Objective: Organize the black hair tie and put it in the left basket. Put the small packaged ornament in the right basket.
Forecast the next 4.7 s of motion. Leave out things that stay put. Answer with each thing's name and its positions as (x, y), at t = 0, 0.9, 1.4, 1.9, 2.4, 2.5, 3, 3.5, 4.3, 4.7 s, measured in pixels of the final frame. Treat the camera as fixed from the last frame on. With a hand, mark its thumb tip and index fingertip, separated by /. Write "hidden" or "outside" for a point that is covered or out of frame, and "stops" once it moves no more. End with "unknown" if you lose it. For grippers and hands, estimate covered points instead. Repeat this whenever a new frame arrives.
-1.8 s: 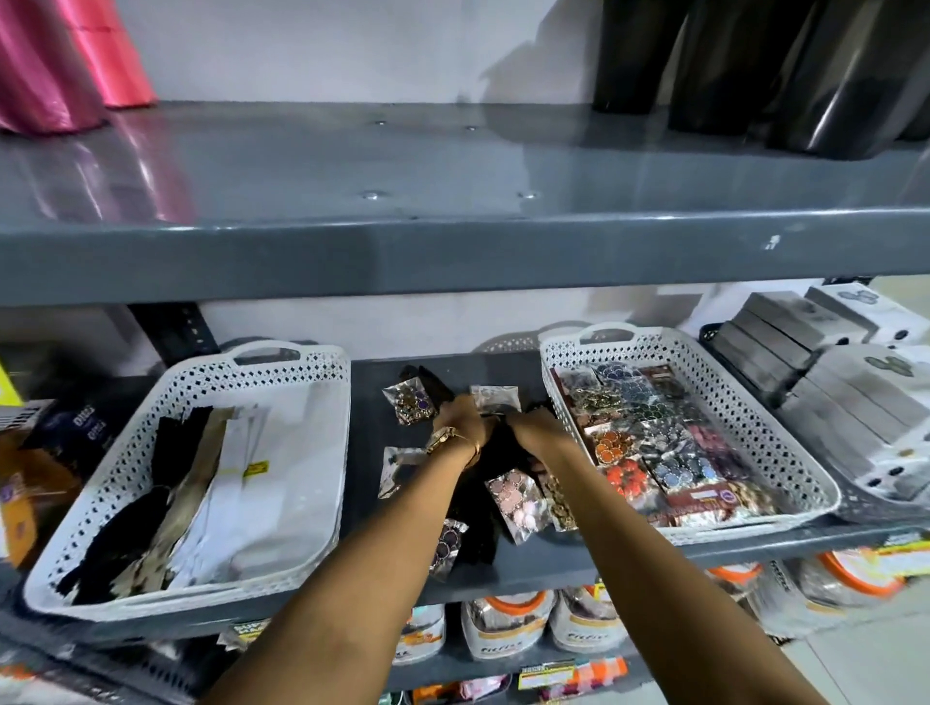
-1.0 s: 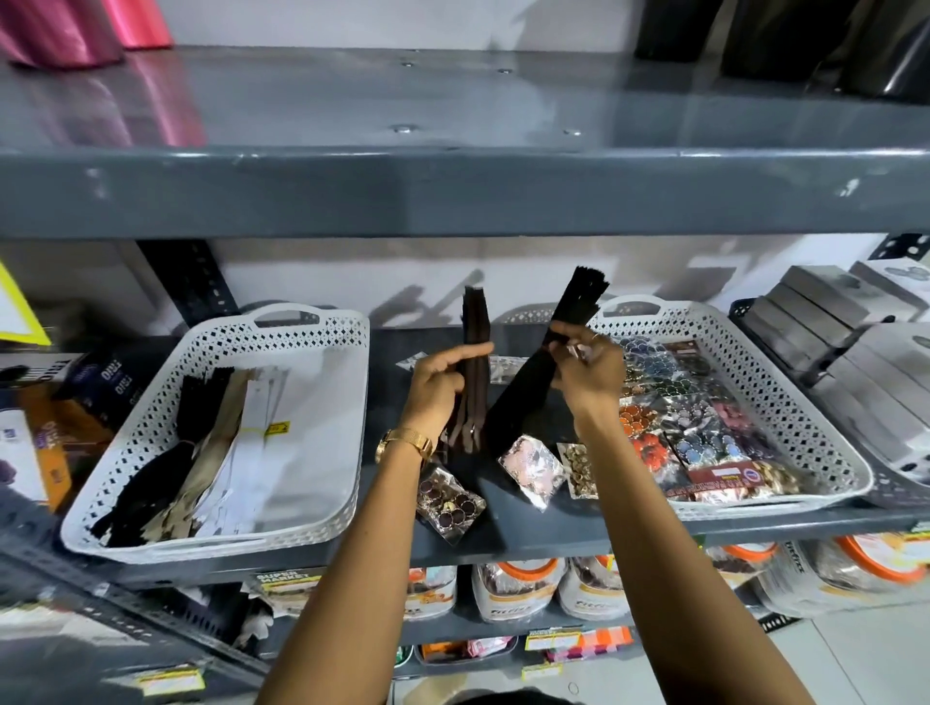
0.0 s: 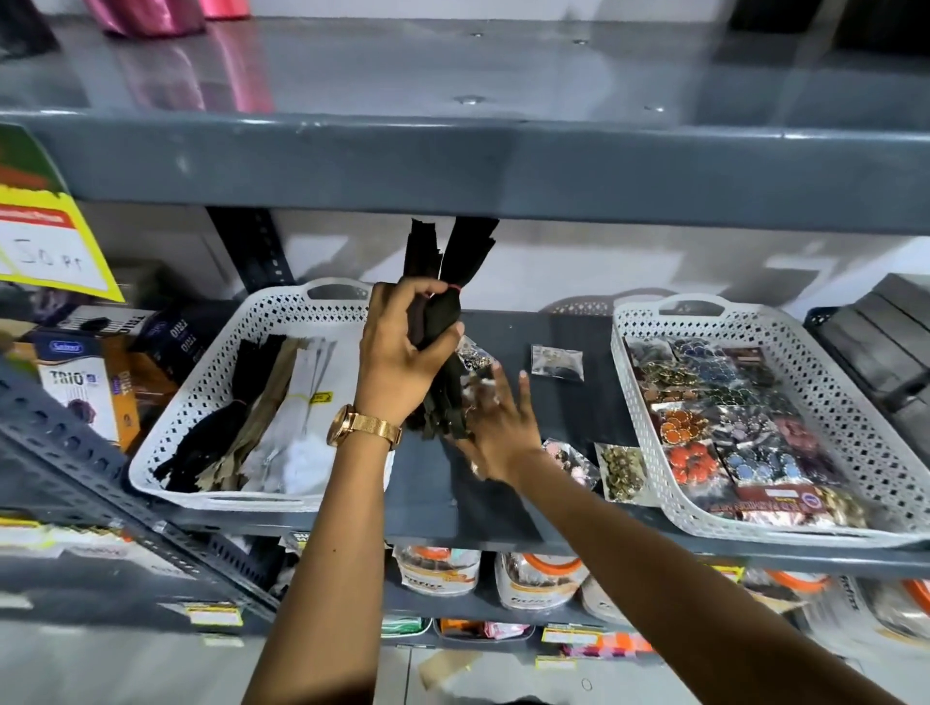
dark brown zipper-like hair tie bundle: (420, 327) (379, 339) (407, 341) (453, 396) (446, 401) (441, 391) (428, 406) stops
black zipper-like hair tie bundle with red band: (449, 323) (408, 330) (440, 339) (484, 391) (487, 408) (487, 407) (501, 401) (522, 397) stops
packet of dark gold-rimmed buttons: hidden (528, 446) (542, 435) (563, 427) (578, 402) (585, 399) (585, 399) (571, 385) (548, 346) (677, 397)
packet of pink buttons: (573, 465) (573, 465) (573, 465) (573, 465) (573, 465) (573, 465) (573, 465) (578, 466) (566, 433) (776, 429)
silvery packet of dark ornaments: (472, 395) hidden hidden hidden (545, 428) stops
small clear ornament packet: (557, 362) (582, 367) (594, 376) stops
left hand: (456, 327)/(444, 290) (415, 327)/(406, 298) (448, 340)/(439, 308) (497, 386)/(496, 356) (485, 401)/(469, 379) (467, 403)/(460, 367) (521, 392)/(505, 355) (595, 394)/(556, 387) (540, 346)/(541, 336) (663, 395)/(675, 369)
right hand: (455, 429)/(468, 385) (491, 415)/(524, 363) (533, 449)/(533, 395) (607, 467)/(547, 387) (587, 442)/(565, 347) (580, 423)/(592, 339) (677, 407)/(687, 369) (585, 464)/(591, 453) (566, 436)/(550, 411) (761, 415)/(762, 398)

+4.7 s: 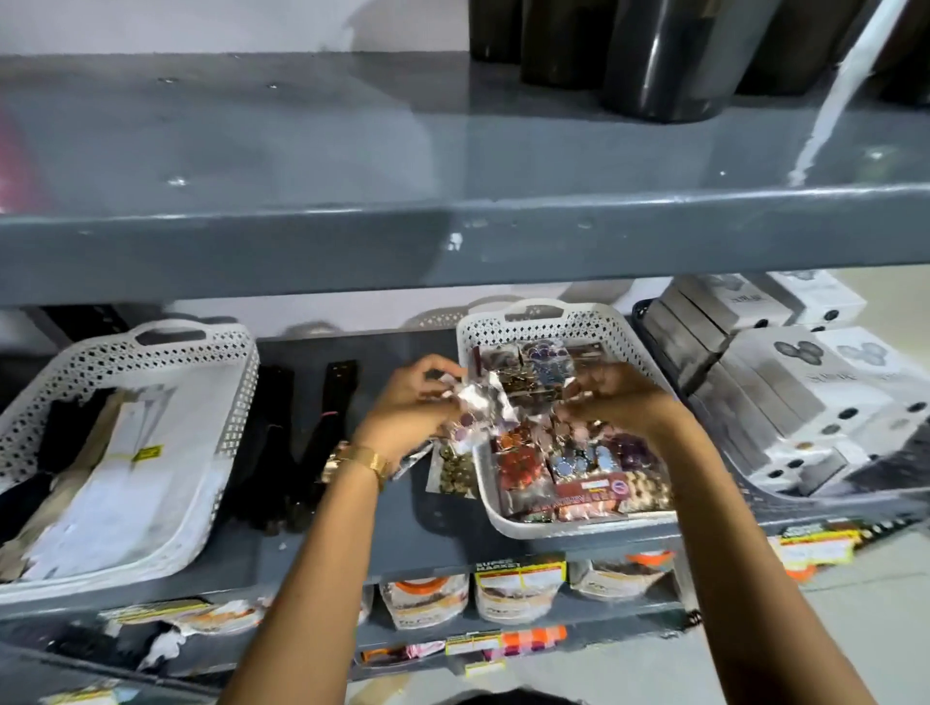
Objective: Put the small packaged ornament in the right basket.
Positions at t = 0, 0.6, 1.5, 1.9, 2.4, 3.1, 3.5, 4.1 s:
packet of dark gold-rimmed buttons: (474, 411) (523, 481) stops
packet of pink buttons: (564, 429) (592, 470) stops
packet of small gold buttons: (453, 471) (442, 471) (428, 472) (481, 387) (567, 422) stops
packet of gold and purple buttons: hidden (425, 409) (398, 386) (430, 349) (515, 427) hidden hidden (514, 433)
left hand: (465, 410)/(469, 385) (492, 439)/(513, 396) (399, 401)/(397, 382) (441, 348)/(440, 327) (505, 407)/(499, 405) (406, 440)/(385, 419) (409, 459)/(392, 450) (498, 345)/(503, 345)
right hand: (558, 416)/(561, 399) (584, 435)/(596, 413) (423, 460)/(423, 415) (479, 369)/(486, 366) (557, 401)/(570, 406) (437, 385)/(416, 372) (430, 395)/(418, 379) (546, 326)/(553, 325)

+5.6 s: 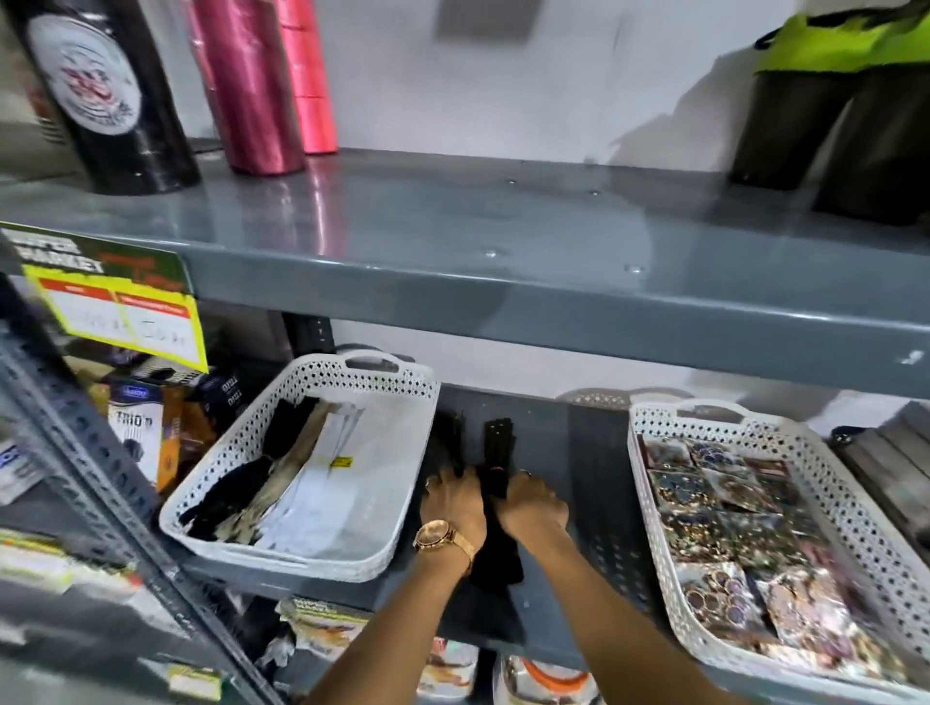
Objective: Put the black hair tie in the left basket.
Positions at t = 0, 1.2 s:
dark brown zipper-like hair tie bundle: (449, 472) (348, 468)
black zipper-like hair tie bundle with red band: (497, 494) (388, 469)
left hand: (466, 496)/(472, 478) (361, 494)/(364, 474)
right hand: (496, 489)/(516, 484) (368, 496)/(371, 473)

